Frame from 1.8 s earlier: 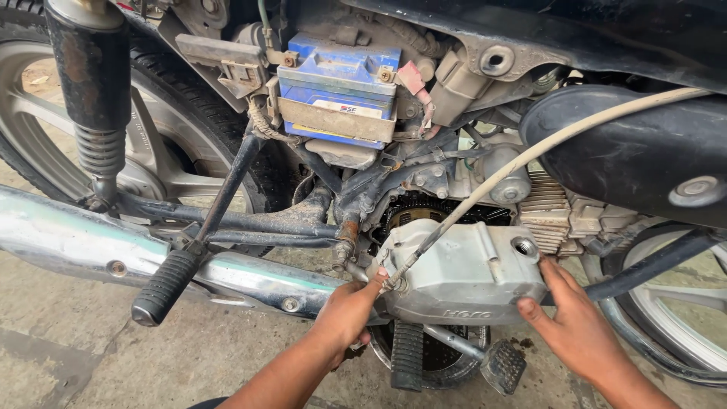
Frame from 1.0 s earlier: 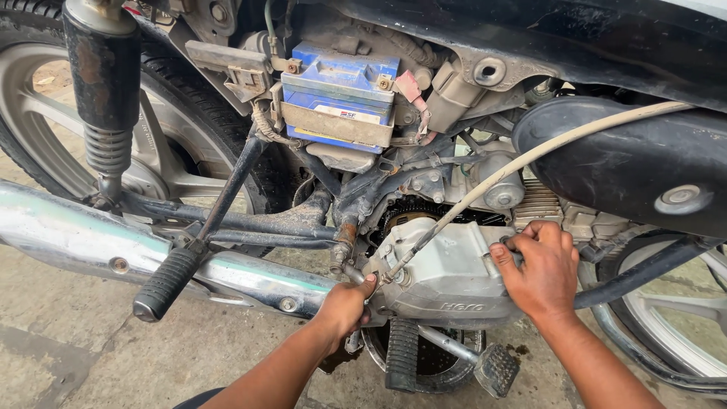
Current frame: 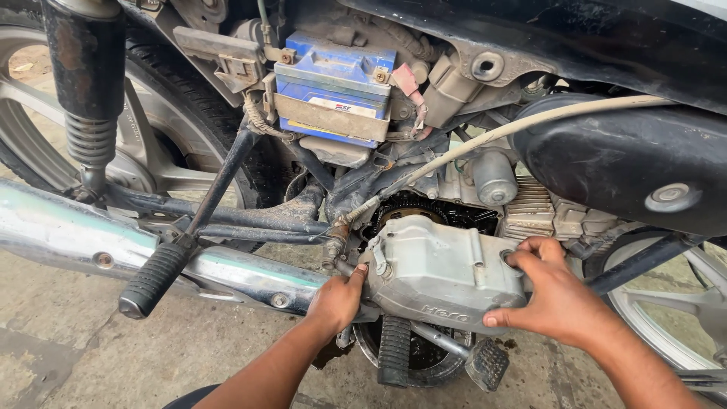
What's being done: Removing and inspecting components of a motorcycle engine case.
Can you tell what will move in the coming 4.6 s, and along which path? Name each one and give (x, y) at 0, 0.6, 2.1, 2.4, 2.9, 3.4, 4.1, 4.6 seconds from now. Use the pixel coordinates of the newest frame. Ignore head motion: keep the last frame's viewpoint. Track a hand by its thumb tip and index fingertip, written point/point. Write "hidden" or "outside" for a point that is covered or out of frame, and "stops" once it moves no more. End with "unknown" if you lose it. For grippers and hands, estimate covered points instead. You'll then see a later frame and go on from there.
silver engine clutch cover: (443, 275) (474, 295) (559, 368) (559, 354) (550, 351) stops
left hand: (361, 264)/(349, 291) (374, 286)/(371, 328) (487, 381)/(473, 383) (483, 358)/(470, 362) outside unknown
right hand: (488, 322)/(511, 258) (525, 340)/(556, 274) outside/(579, 393) outside/(563, 394) outside outside/(527, 385) outside outside

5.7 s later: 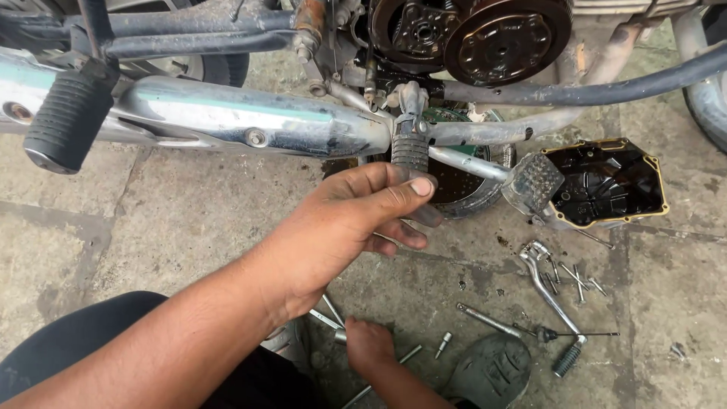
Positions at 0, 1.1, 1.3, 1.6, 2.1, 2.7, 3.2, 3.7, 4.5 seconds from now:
double-ended ring spanner: (327, 320) (459, 294) (450, 299) (451, 271) (463, 260) stops
large steel socket: (342, 336) (482, 301) (472, 309) (469, 283) (469, 275) (469, 275) (469, 275) (469, 275) hidden
T-handle socket wrench: (338, 317) (467, 309) (459, 318) (462, 297) (520, 283) (520, 283) (520, 283) (520, 283) (563, 264)
small socket bit: (443, 344) (443, 344) (443, 344) (443, 344) (464, 348) (481, 322) (496, 299) (530, 295) (530, 295)
left hand: (424, 184)/(429, 201) (486, 227)/(471, 230) (481, 227)/(465, 230) (506, 258)/(485, 243) (450, 333)/(458, 323) (509, 326)/(506, 323) (531, 337)/(517, 323) (582, 302)/(566, 295) (481, 273)/(468, 271)
right hand: (358, 348)/(353, 333) (492, 314)/(485, 298) (483, 322)/(474, 302) (485, 298)/(474, 284) (545, 301)/(540, 273) outside (627, 360)/(617, 314) (685, 357)/(688, 306) (631, 283)/(630, 258)

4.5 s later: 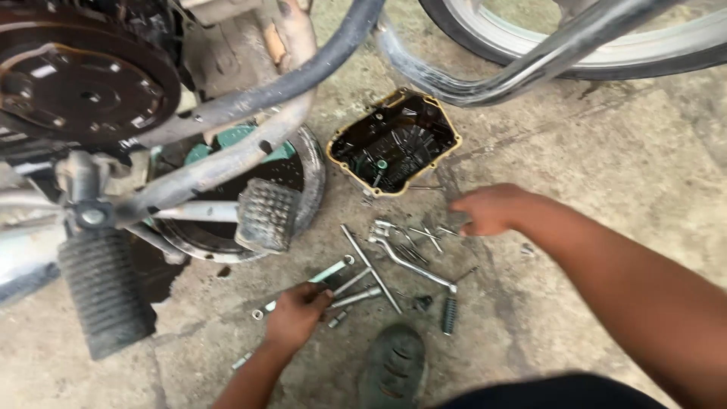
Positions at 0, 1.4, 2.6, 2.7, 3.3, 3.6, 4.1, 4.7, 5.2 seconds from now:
right hand: (456, 232)/(449, 208) (413, 276)/(421, 256) (293, 294)/(298, 191) (288, 299)/(289, 192) (262, 310)/(252, 199) (238, 292)/(241, 196) (206, 125)/(239, 121) (230, 120)/(234, 105) (224, 96)/(228, 76)

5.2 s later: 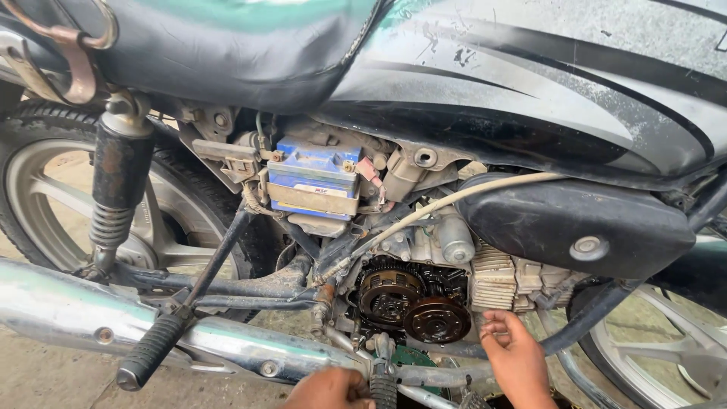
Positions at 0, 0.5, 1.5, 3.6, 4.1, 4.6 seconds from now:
beige clutch cable: (429, 208) (452, 228) (472, 248) (473, 234) (474, 247) (482, 246)
left hand: (365, 404)/(360, 400) (400, 290)/(391, 298) (439, 326)/(432, 365) (430, 324)/(438, 374) (434, 330)/(444, 378) (436, 335)/(444, 383)
right hand: (482, 330)/(484, 320) (481, 327)/(476, 325) outside outside unknown

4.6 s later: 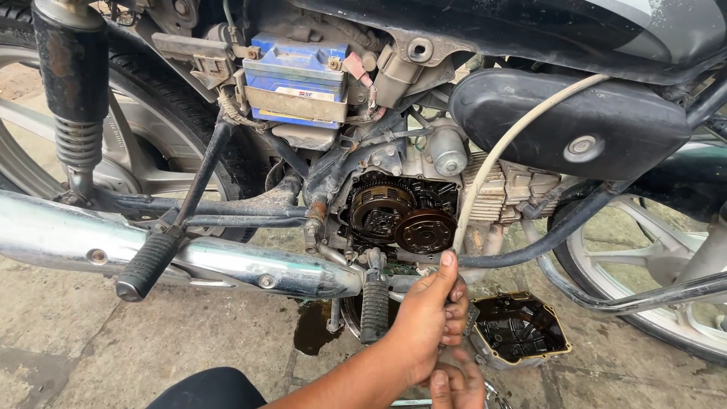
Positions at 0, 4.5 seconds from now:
beige clutch cable: (488, 162) (458, 152)
right hand: (444, 374)/(462, 355) (405, 368)/(401, 356)

